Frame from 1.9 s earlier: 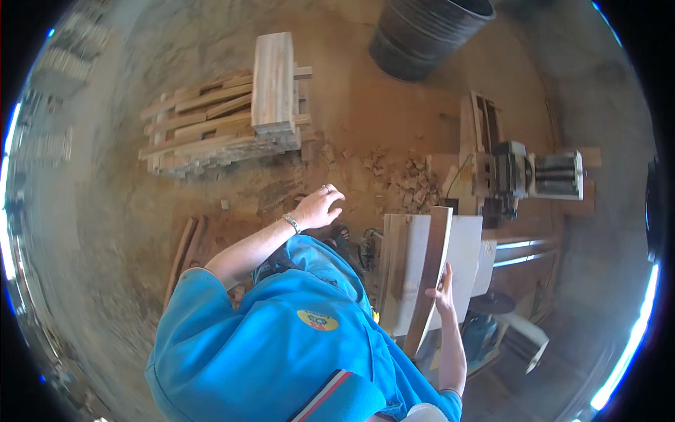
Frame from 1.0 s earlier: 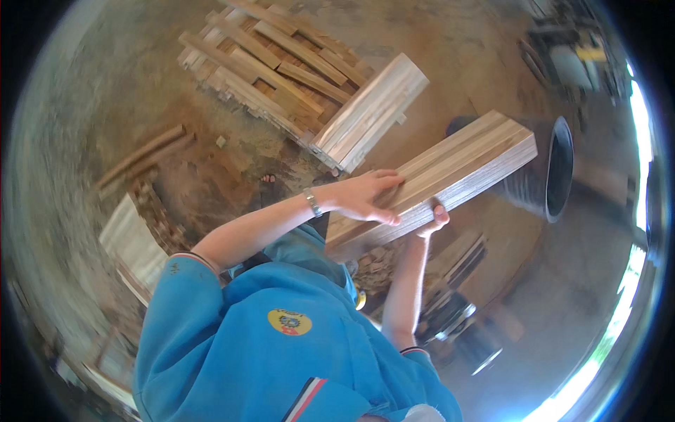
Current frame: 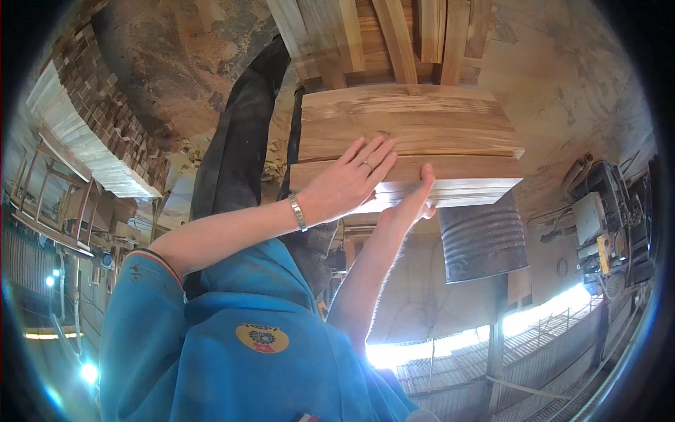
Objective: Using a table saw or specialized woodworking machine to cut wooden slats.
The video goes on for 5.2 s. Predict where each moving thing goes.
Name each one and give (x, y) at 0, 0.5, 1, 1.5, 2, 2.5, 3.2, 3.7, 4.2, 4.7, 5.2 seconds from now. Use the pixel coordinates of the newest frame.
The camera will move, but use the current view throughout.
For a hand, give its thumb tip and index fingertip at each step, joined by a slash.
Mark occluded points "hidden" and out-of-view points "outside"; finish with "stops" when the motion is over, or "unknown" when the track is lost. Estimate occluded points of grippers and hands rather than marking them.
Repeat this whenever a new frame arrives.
bundle of wooden slats: (409, 181) (414, 179) (410, 171) (408, 159) (410, 167) (426, 165) stops
left hand: (369, 195)/(389, 151) (376, 190)/(394, 148) (305, 179)/(299, 143) (312, 172)/(302, 137) (317, 177)/(319, 150) (218, 176)/(223, 174) (139, 156)/(146, 148) (111, 128)/(123, 121) (86, 106)/(97, 103) (69, 104)/(86, 106) (81, 52)/(96, 56)
right hand: (425, 163)/(431, 196) (443, 187)/(427, 173) (525, 165)/(531, 163) (529, 145)/(514, 130) (485, 148)/(512, 155) (425, 132)/(459, 139) outside unknown

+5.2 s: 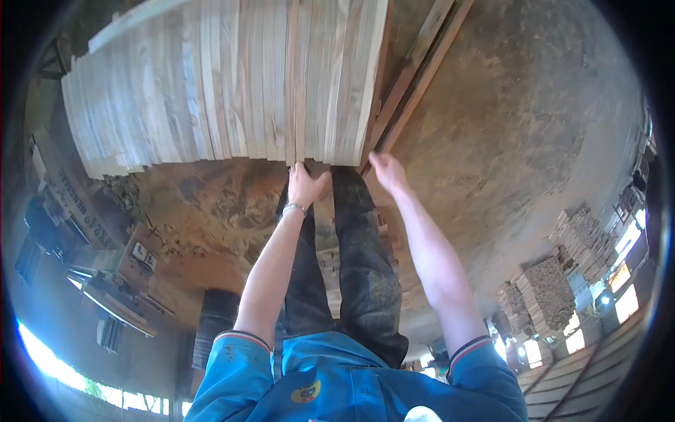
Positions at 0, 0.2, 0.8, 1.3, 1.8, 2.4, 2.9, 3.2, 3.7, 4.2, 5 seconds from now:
bundle of wooden slats: (359, 74) (359, 74) (359, 96) (357, 99) (355, 107) (427, 169) (424, 164) (371, 187) (113, 338) (127, 339) (113, 304)
pair of pale wooden slats: (135, 17) (135, 17) (135, 17) (135, 17) (135, 17) (184, 1) (200, 127) (211, 371) outside (104, 374) (102, 319)
left hand: (326, 177)/(303, 163) (342, 174)/(321, 166) (358, 172)/(329, 161) (333, 193)/(311, 176) (321, 205)/(315, 194) (170, 13)/outside (206, 165)/(185, 152) (250, 375)/(220, 353) outside/(144, 408) (119, 363)/(106, 364) (108, 322)/(97, 310)
right hand: (368, 154)/(375, 157) (376, 109)/(371, 108) (371, 100)/(359, 97) (378, 95)/(384, 100) (369, 75)/(364, 72) (416, 196)/(423, 179) (404, 201)/(411, 173) (361, 246)/(347, 200) (151, 366)/(148, 342) (105, 338)/(112, 340) (96, 313)/(107, 296)

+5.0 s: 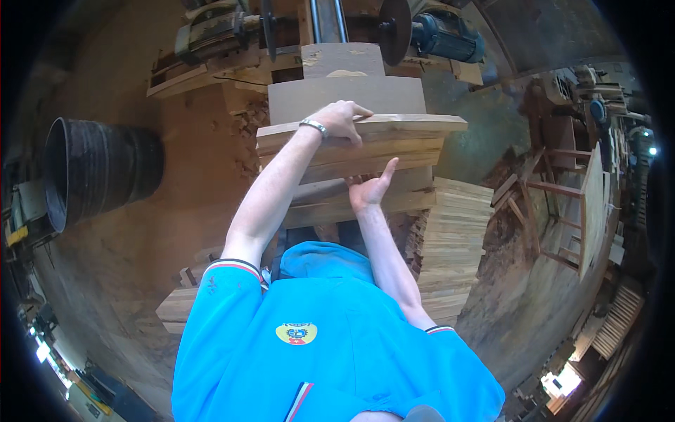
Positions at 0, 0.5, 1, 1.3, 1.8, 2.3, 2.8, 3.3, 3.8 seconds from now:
bundle of wooden slats: (356, 158) (344, 156) (346, 157) (346, 159) (348, 181) (346, 166) (347, 166) (348, 176) (346, 180)
left hand: (355, 143)/(366, 115) (265, 161)/(258, 154) (263, 177)/(263, 177) (262, 175)/(261, 180) (261, 197)/(261, 191) (248, 168)/(254, 168) (257, 161)/(257, 161) (262, 172)/(261, 176) (258, 174)/(258, 172)
right hand: (396, 161)/(367, 153) (413, 164)/(424, 159) (436, 165)/(433, 161) (432, 161)/(429, 163) (437, 185)/(433, 183) (428, 143)/(425, 140) (431, 143)/(428, 143) (431, 150)/(427, 156) (429, 157)/(424, 157)

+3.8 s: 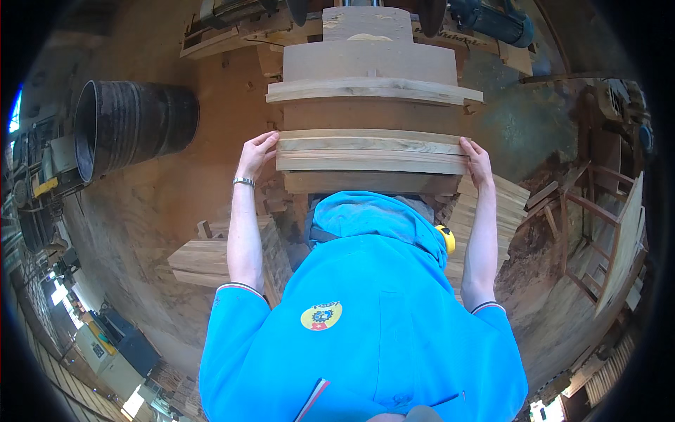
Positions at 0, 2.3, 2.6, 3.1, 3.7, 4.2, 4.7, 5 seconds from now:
bundle of wooden slats: (370, 151) (369, 152) (371, 152) (374, 140) (374, 113) (372, 38) (371, 14) (369, 10)
pair of pale wooden slats: (372, 90) (372, 90) (372, 90) (379, 111) (380, 76) (375, 6) outside outside
sliding wooden saw table: (370, 101) (370, 101) (370, 101) (371, 89) (375, 47) outside outside outside
left hand: (275, 133)/(278, 132) (274, 147)/(276, 142) (273, 151)/(275, 147) (382, 117)/(377, 98) (385, 76)/(375, 67) outside outside outside
right hand: (463, 139)/(459, 140) (462, 154)/(457, 153) (460, 158)/(465, 157) (352, 164)/(368, 142) (355, 122)/(367, 111) (353, 40)/(364, 28) (350, 13)/(362, 4) (350, 11)/(361, 1)

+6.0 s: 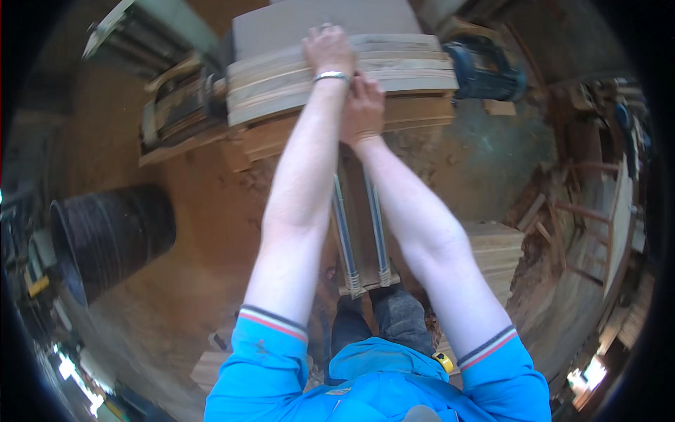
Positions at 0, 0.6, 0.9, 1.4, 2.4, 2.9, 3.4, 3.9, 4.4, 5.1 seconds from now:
bundle of wooden slats: (343, 84) (328, 66) (327, 59) (325, 60) (370, 283) (382, 264) (246, 367) (247, 418) (243, 372) (248, 373)
pair of pale wooden slats: (336, 51) (325, 39) (323, 33) (319, 34) (365, 251) (381, 240) (238, 356) (242, 414) (240, 369) (245, 372)
sliding wooden saw table: (329, 30) (318, 22) (317, 16) (314, 18) (351, 209) (372, 212) stops
left hand: (338, 41)/(333, 35) (334, 29)/(330, 23) (333, 23)/(328, 17) (331, 26)/(326, 20) (382, 252)/(379, 239) (324, 343)/(322, 336) (283, 388)/(267, 372) (258, 421)/(249, 408) (244, 367)/(251, 360) (288, 374)/(291, 368)
right hand: (330, 101)/(340, 79) (325, 84)/(337, 62) (322, 77)/(334, 54) (320, 82)/(333, 57) (393, 279)/(393, 262) (408, 261)/(367, 212) (249, 361)/(240, 330) (249, 405)/(232, 388) (223, 367)/(214, 350) (209, 348)/(207, 337)

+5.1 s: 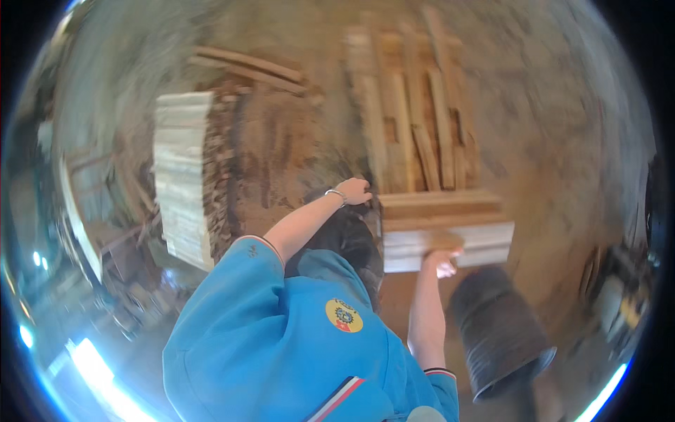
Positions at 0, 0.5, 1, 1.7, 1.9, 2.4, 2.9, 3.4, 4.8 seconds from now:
bundle of pale wooden slats: hidden (178, 106) (178, 106) (178, 106) (178, 106) (185, 100) (183, 97) (141, 73) (201, 343)
left hand: (372, 196)/(370, 190) (264, 236)/(263, 238) (226, 201)/(231, 201) (207, 128)/(208, 133) (219, 101)/(230, 111) (212, 103)/(226, 102) (220, 90)/(230, 92) (182, 92)/(183, 100) (212, 305)/(222, 348)
right hand: (458, 250)/(447, 266) (472, 220)/(483, 240) (305, 113)/(319, 110) (216, 74)/(230, 73) (208, 84)/(223, 85) (183, 99)/(198, 103) (190, 97)/(202, 97) (165, 74)/(185, 72) (191, 319)/(212, 316)

